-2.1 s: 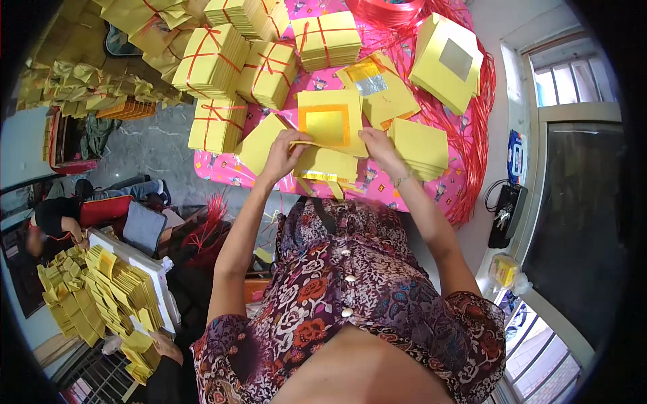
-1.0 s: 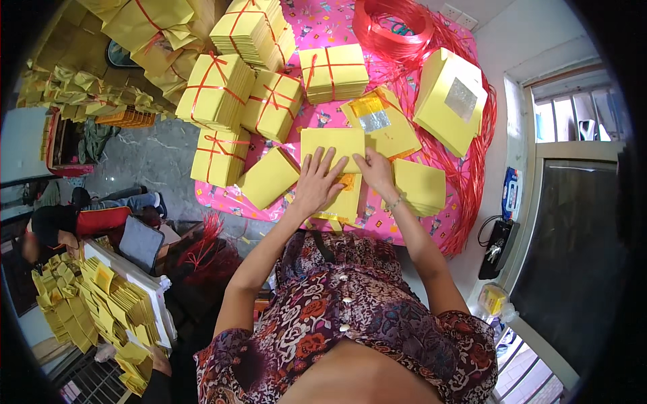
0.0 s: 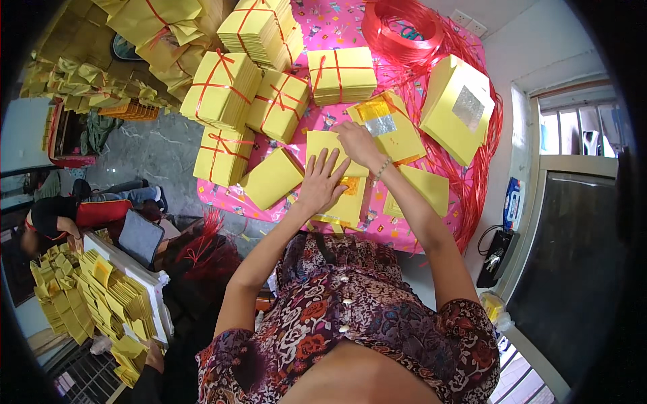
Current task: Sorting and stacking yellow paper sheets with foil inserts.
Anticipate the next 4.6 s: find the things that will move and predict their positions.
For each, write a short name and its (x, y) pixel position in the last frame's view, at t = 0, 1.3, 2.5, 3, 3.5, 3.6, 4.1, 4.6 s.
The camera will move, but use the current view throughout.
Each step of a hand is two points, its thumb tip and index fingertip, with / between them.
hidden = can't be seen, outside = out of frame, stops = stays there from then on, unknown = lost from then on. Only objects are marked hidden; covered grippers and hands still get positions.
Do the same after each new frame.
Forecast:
yellow paper sheaf with gold foil square: (337, 154) (338, 153) (337, 153) (338, 149) (281, 169) (275, 174) stops
yellow paper sheaf with orange and gold foil: (349, 197) (349, 197) (349, 197) (349, 197) (349, 197) (349, 197) (349, 197) (330, 189)
right hand: (341, 139)/(336, 130) (350, 175)/(353, 172) (339, 177)/(351, 169) (343, 176)/(346, 161) (353, 188)/(356, 175) (354, 193)/(358, 182) (357, 202)/(358, 192) (341, 224)/(343, 203)

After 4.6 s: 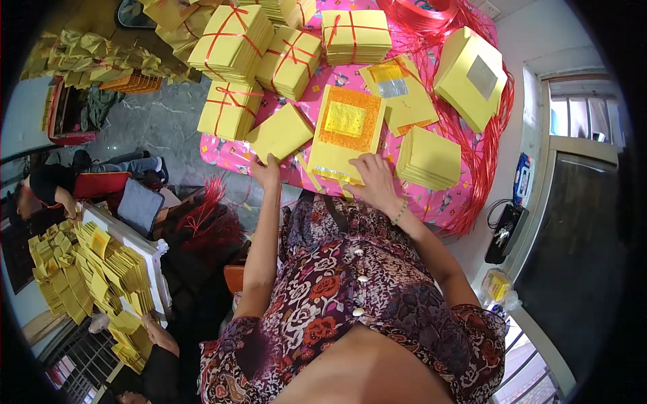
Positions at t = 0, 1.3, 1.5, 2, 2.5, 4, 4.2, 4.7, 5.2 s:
yellow paper sheaf with orange and gold foil: (347, 133) (353, 133) (353, 133) (361, 130) stops
left hand: (270, 154)/(259, 152) (326, 172)/(331, 156) (328, 169)/(331, 158) (324, 166)/(325, 158) (335, 159)/(335, 148) (351, 137)/(353, 134) stops
right hand: (351, 185)/(354, 162) (354, 169)/(358, 168) (354, 167)/(357, 163) (365, 143)/(370, 142) (363, 150)/(371, 143) (368, 140)/(365, 136) stops

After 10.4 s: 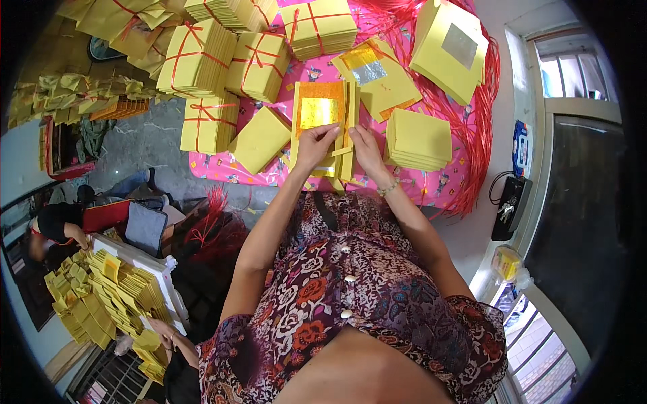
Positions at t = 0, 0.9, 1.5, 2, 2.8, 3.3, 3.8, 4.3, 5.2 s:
right hand: (352, 129)/(348, 129) (353, 129)/(347, 132) (352, 129)/(347, 131) (353, 128)/(347, 132) (344, 135)/(343, 126) (331, 151)/(342, 124) (345, 135)/(343, 125) stops

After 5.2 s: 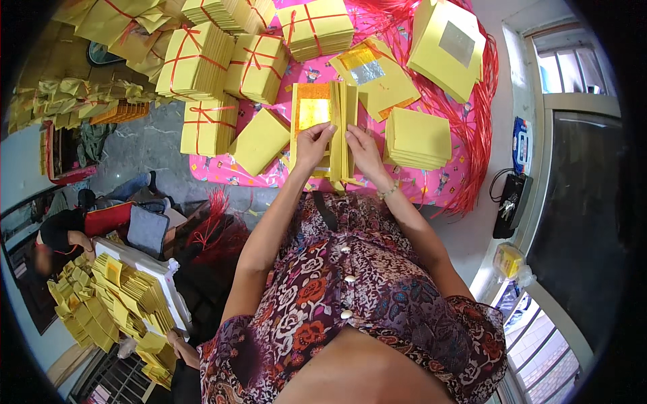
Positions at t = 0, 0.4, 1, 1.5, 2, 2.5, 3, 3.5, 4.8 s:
left hand: (333, 127)/(336, 125) (332, 127)/(336, 125) (332, 127)/(336, 125) (333, 127)/(337, 126) (331, 124)/(337, 126) (316, 121)/(325, 116) (302, 146)/(304, 124) (306, 134)/(307, 126) (308, 130)/(304, 128)
right hand: (346, 134)/(343, 127) (347, 133)/(342, 126) (346, 133)/(345, 126) (347, 134)/(344, 126) (343, 135)/(350, 127) (352, 129)/(350, 126) (354, 124)/(346, 125) (366, 118)/(360, 123) (350, 130)/(354, 111)

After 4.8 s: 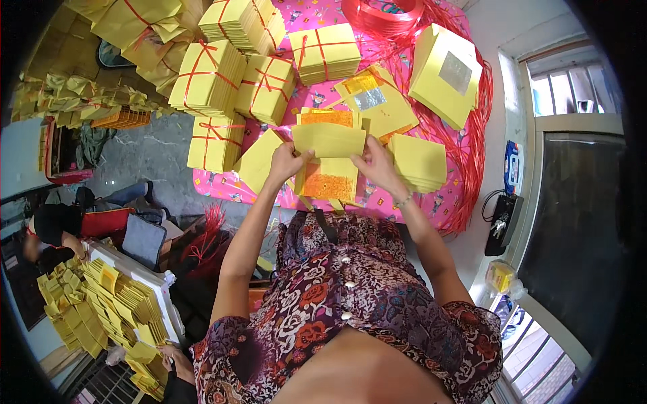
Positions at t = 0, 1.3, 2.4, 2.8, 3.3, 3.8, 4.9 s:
yellow paper sheaf with orange and gold foil: (329, 139) (331, 150) (321, 152) (321, 153) (320, 152) (324, 153) (325, 174)
left hand: (312, 153)/(308, 150) (305, 169)/(312, 161) (335, 148)/(334, 144) (333, 147)/(332, 143) (333, 145)/(333, 143) (295, 148)/(281, 136) (283, 139)/(300, 143)
right hand: (353, 154)/(357, 137) (359, 147)/(353, 144) (339, 163)/(343, 146) (347, 157)/(346, 143) (344, 153)/(347, 147) (349, 152)/(348, 144) (361, 150)/(356, 140)

